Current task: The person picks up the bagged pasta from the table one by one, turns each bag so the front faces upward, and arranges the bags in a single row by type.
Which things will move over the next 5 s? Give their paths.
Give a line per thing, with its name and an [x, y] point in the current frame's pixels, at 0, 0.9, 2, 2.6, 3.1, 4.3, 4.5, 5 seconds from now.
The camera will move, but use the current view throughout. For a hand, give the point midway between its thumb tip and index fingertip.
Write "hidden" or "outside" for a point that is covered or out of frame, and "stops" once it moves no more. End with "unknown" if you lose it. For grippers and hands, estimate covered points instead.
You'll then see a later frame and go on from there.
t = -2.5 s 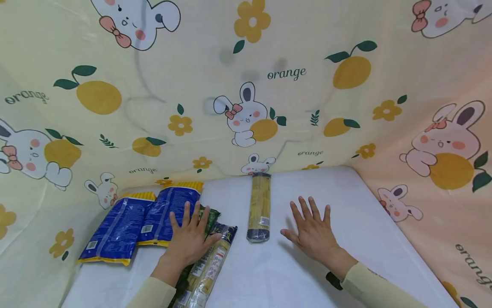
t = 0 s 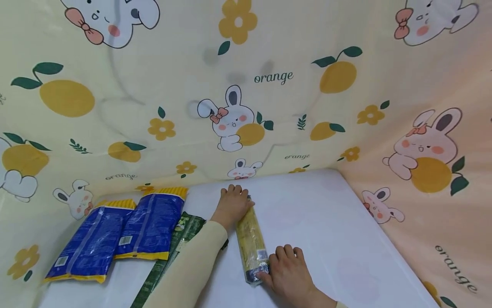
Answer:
yellow spaghetti bag with navy label: [250, 238] [249, 232] [254, 223] [256, 219] [245, 221] [247, 225] [251, 229] [254, 239]
left hand: [254, 198] [252, 191] [254, 178] [254, 173] [241, 175] [239, 178] [242, 182] [241, 194]
right hand: [272, 270] [270, 269] [274, 255] [265, 258] [272, 252] [264, 259] [270, 262] [273, 267]

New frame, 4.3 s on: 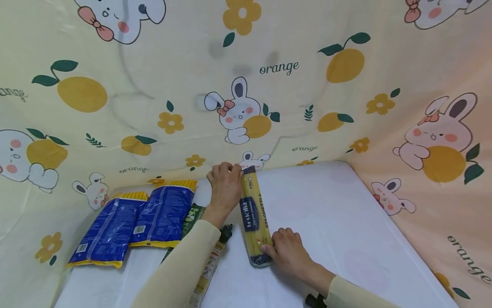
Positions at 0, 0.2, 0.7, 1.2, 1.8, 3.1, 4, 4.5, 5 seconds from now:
yellow spaghetti bag with navy label: [254, 216] [259, 220] [261, 229] [263, 233] [263, 234] [260, 231] [269, 222] [293, 211] [313, 204]
left hand: [246, 170] [249, 174] [248, 186] [255, 193] [261, 212] [258, 226] [235, 229] [216, 228] [210, 233]
right hand: [272, 249] [277, 252] [280, 257] [282, 258] [283, 258] [261, 245] [275, 233] [299, 218] [322, 214]

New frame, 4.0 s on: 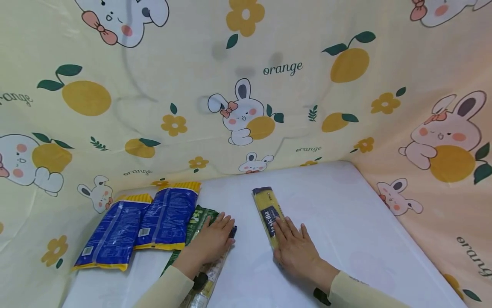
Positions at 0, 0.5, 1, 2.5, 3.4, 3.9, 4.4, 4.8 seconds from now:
yellow spaghetti bag with navy label: [274, 224] [298, 212] [319, 205] [334, 203] [338, 206] stops
clear spaghetti bag with dark ends: [210, 269] [210, 269] [210, 269] [213, 262] [256, 237] [256, 235] stops
left hand: [239, 230] [220, 230] [215, 234] [231, 239] [258, 212] [258, 212] [257, 200] [259, 197]
right hand: [280, 234] [303, 220] [327, 215] [342, 213] [314, 219] [274, 251] [274, 259] [275, 260]

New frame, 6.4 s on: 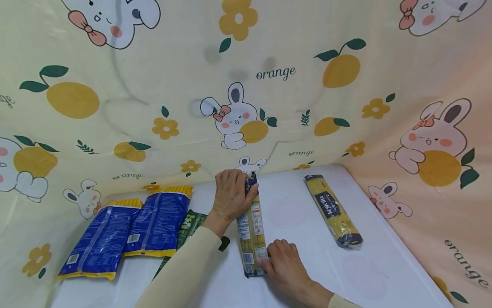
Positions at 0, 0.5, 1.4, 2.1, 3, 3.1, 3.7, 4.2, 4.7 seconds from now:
clear spaghetti bag with dark ends: [251, 226] [256, 213] [254, 218] [249, 219] [245, 220] [245, 219] [251, 223] [265, 230] [264, 237]
left hand: [256, 181] [256, 171] [255, 172] [246, 174] [243, 179] [243, 179] [248, 180] [256, 188] [253, 196]
right hand: [267, 260] [272, 245] [267, 247] [270, 247] [264, 251] [264, 251] [269, 255] [287, 261] [286, 260]

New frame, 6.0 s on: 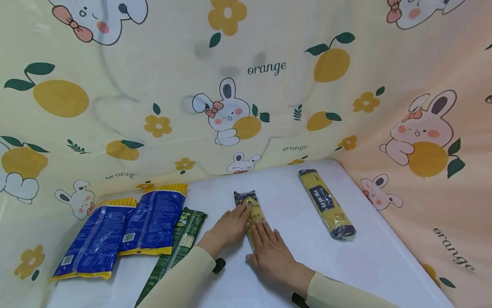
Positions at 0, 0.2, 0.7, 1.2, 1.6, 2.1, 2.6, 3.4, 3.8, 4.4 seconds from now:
clear spaghetti bag with dark ends: [256, 227] [256, 227] [265, 220] [290, 210] [300, 206] stops
green spaghetti bag: [174, 254] [174, 254] [174, 254] [174, 254] [173, 257] [175, 257] [178, 255] [207, 242] [230, 231] [230, 234]
left hand: [254, 216] [254, 216] [227, 223] [185, 236] [186, 247] [188, 246] [197, 241] [226, 222] [243, 210] unknown
right hand: [255, 240] [256, 240] [269, 229] [296, 217] [306, 214] [306, 213] [305, 213] [305, 214] [305, 213] [302, 216]

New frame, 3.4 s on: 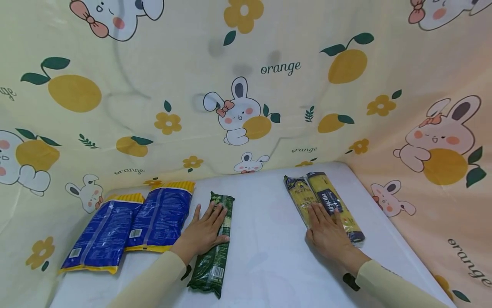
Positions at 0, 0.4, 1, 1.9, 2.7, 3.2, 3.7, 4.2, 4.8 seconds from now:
green spaghetti bag: [214, 242] [236, 231] [237, 235] [238, 240] [239, 240] [239, 238] [239, 226] [242, 216] [247, 203]
left hand: [232, 223] [249, 211] unknown
right hand: [313, 217] [313, 217] [309, 220] [256, 262] [258, 266] [259, 268] [262, 256] [263, 253] [268, 242]

